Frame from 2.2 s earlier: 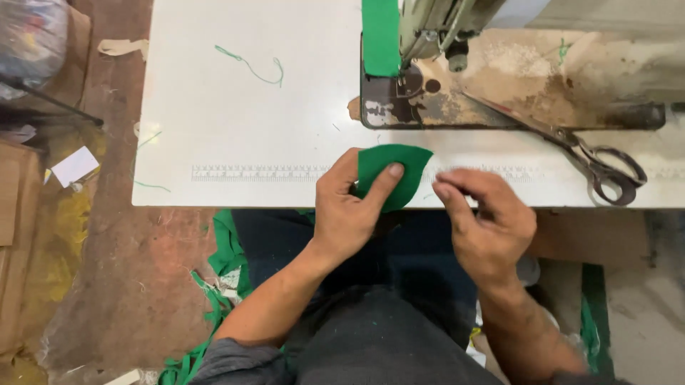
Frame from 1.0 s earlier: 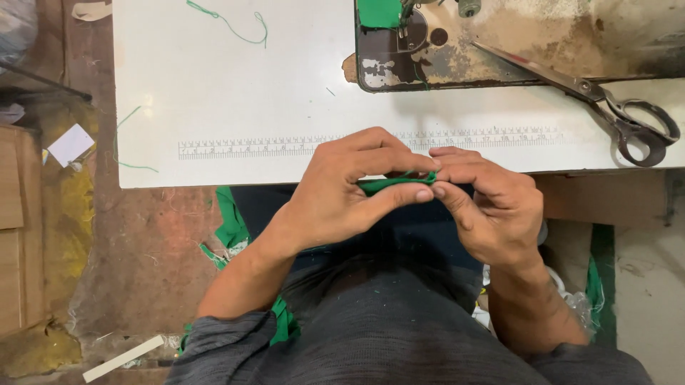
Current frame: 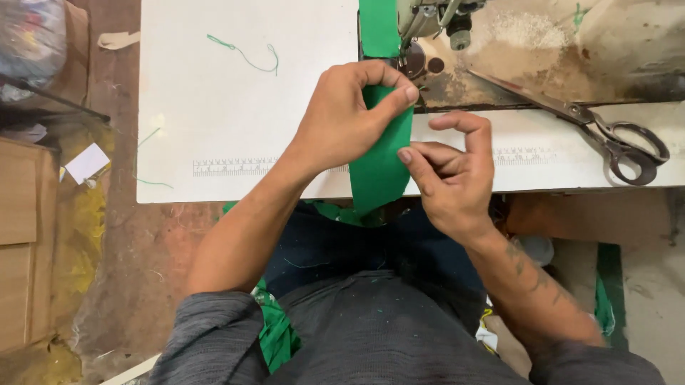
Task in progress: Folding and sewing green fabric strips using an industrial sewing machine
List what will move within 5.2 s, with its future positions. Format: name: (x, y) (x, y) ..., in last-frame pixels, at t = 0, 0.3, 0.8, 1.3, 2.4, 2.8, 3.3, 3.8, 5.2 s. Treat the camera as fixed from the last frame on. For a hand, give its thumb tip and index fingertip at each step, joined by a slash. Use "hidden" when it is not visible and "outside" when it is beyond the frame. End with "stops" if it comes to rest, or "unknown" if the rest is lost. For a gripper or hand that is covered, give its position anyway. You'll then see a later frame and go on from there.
green fabric strip: (381, 155) (380, 153) (386, 136) (388, 130) (388, 133) (385, 139) (384, 166) (381, 124) (385, 124)
left hand: (414, 88)/(412, 98) (400, 84)/(395, 97) (388, 68)/(385, 57) (393, 94)/(400, 75) (394, 94)/(405, 62) (396, 119)/(408, 90) (405, 238)/(420, 224) (404, 204)/(427, 192) (389, 146)/(391, 112)
right hand: (407, 150)/(435, 130) (407, 139)/(388, 127) (400, 115)/(392, 106) (401, 109)/(396, 100) (405, 101)/(396, 91) (411, 208)/(409, 206) (416, 255)/(433, 262) (413, 130)/(400, 119) (408, 174)/(401, 165)

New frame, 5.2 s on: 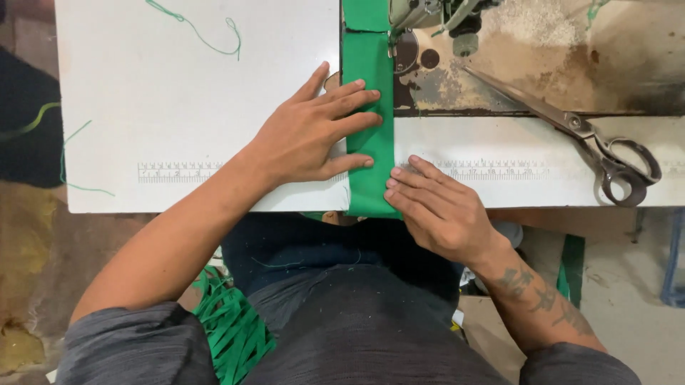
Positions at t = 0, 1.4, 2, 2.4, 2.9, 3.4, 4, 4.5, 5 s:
green fabric strip: (370, 139) (371, 107) (368, 147) (365, 177) (370, 187) (373, 145) (373, 128) (373, 110) (373, 109)
left hand: (373, 164)/(378, 121) (367, 82)/(385, 12) unknown
right hand: (393, 202)/(387, 191) (389, 128)/(385, 115) (409, 197)/(399, 168) (387, 278)/(383, 278) (407, 181)/(397, 167) (396, 196)/(388, 190) (400, 186)/(392, 178) (396, 119)/(386, 112) (412, 123)/(388, 97)

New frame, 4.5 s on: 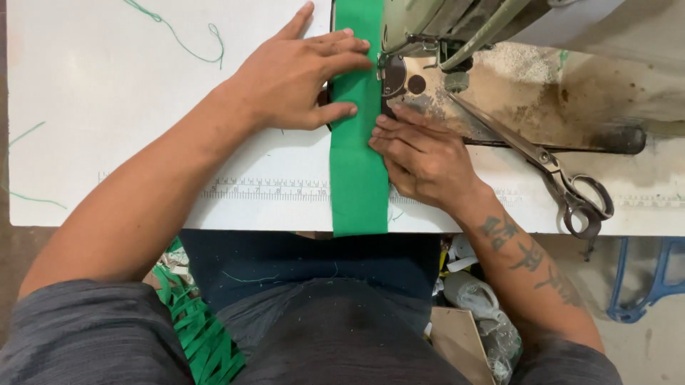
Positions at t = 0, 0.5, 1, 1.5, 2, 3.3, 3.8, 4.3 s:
green fabric strip: (358, 139) (357, 137) (354, 190) (360, 240) (360, 192) (357, 148) (360, 133) (358, 129)
left hand: (358, 108)/(372, 61) (374, 14)/outside (362, 290)/(390, 297) (408, 375)/(411, 357) (360, 222)/(379, 197) (357, 171)/(367, 134) (383, 29)/(386, 5) (377, 16)/outside
right hand: (380, 150)/(370, 143) (396, 155)/(374, 130) (364, 303)/(360, 302) (388, 232)/(384, 228) (371, 246)/(370, 239) (377, 204)/(375, 196) (382, 141)/(373, 137) (402, 197)/(397, 158)

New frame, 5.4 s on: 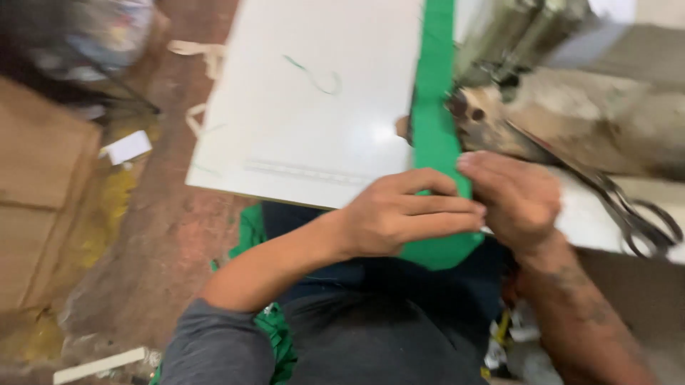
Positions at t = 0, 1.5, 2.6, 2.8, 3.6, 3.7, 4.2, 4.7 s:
green fabric strip: (437, 139) (445, 133) (439, 103) (438, 99) (419, 113) stops
large metal scissors: (599, 182) (599, 182) (599, 182) (599, 182) (593, 171) (578, 180) (510, 149) (599, 195)
left hand: (445, 223)/(476, 216) (438, 161)/(436, 141) (439, 121)/(445, 74) (443, 100)/(456, 69) (399, 118)/(390, 112) (400, 108)/(387, 110) (393, 103)/(388, 111) (392, 251)/(423, 196)
right hand: (480, 179)/(462, 168) (448, 208)/(445, 204) (449, 163)/(445, 160) (447, 147)/(446, 143) (531, 136)/(559, 134) (513, 149)/(533, 145) (420, 117)/(441, 122) (534, 148)/(543, 150)

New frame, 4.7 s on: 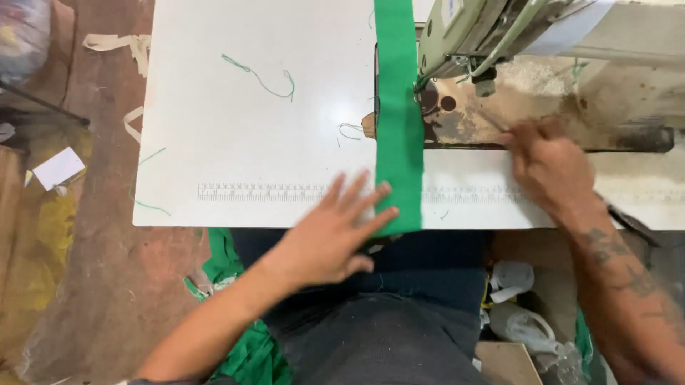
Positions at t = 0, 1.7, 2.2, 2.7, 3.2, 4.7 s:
green fabric strip: (399, 128) (417, 200) (402, 197) (402, 180) (400, 157) (423, 192)
large metal scissors: (567, 176) (595, 158) stops
left hand: (375, 271)/(400, 210) (444, 208)/(471, 190) (418, 191)/(431, 163) (409, 196)/(414, 163) (406, 169)/(412, 137) (468, 307)/(487, 294)

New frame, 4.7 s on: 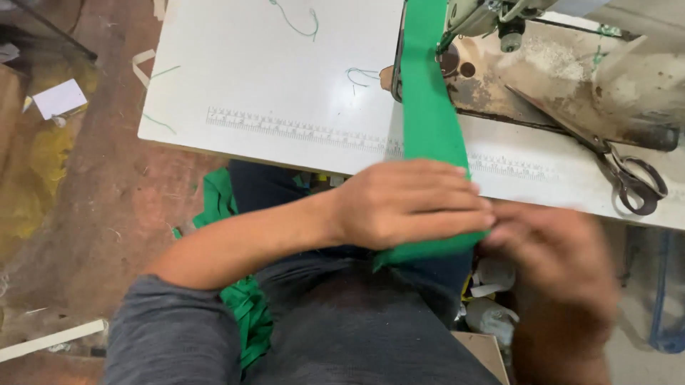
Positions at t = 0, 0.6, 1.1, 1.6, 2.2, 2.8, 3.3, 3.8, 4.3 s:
green fabric strip: (432, 134) (465, 46) (576, 66) (415, 159) (418, 149) (421, 115) (421, 93) (420, 76) (423, 94)
left hand: (465, 228)/(486, 216) (549, 180)/(615, 173) (449, 193)/(530, 201) (425, 152)/(438, 129) (413, 156)/(433, 132) (413, 132)/(426, 110) (413, 82)/(431, 59) (420, 91)/(434, 33) (446, 198)/(461, 181)
right hand: (485, 234)/(470, 223) (541, 61)/(488, 72) unknown

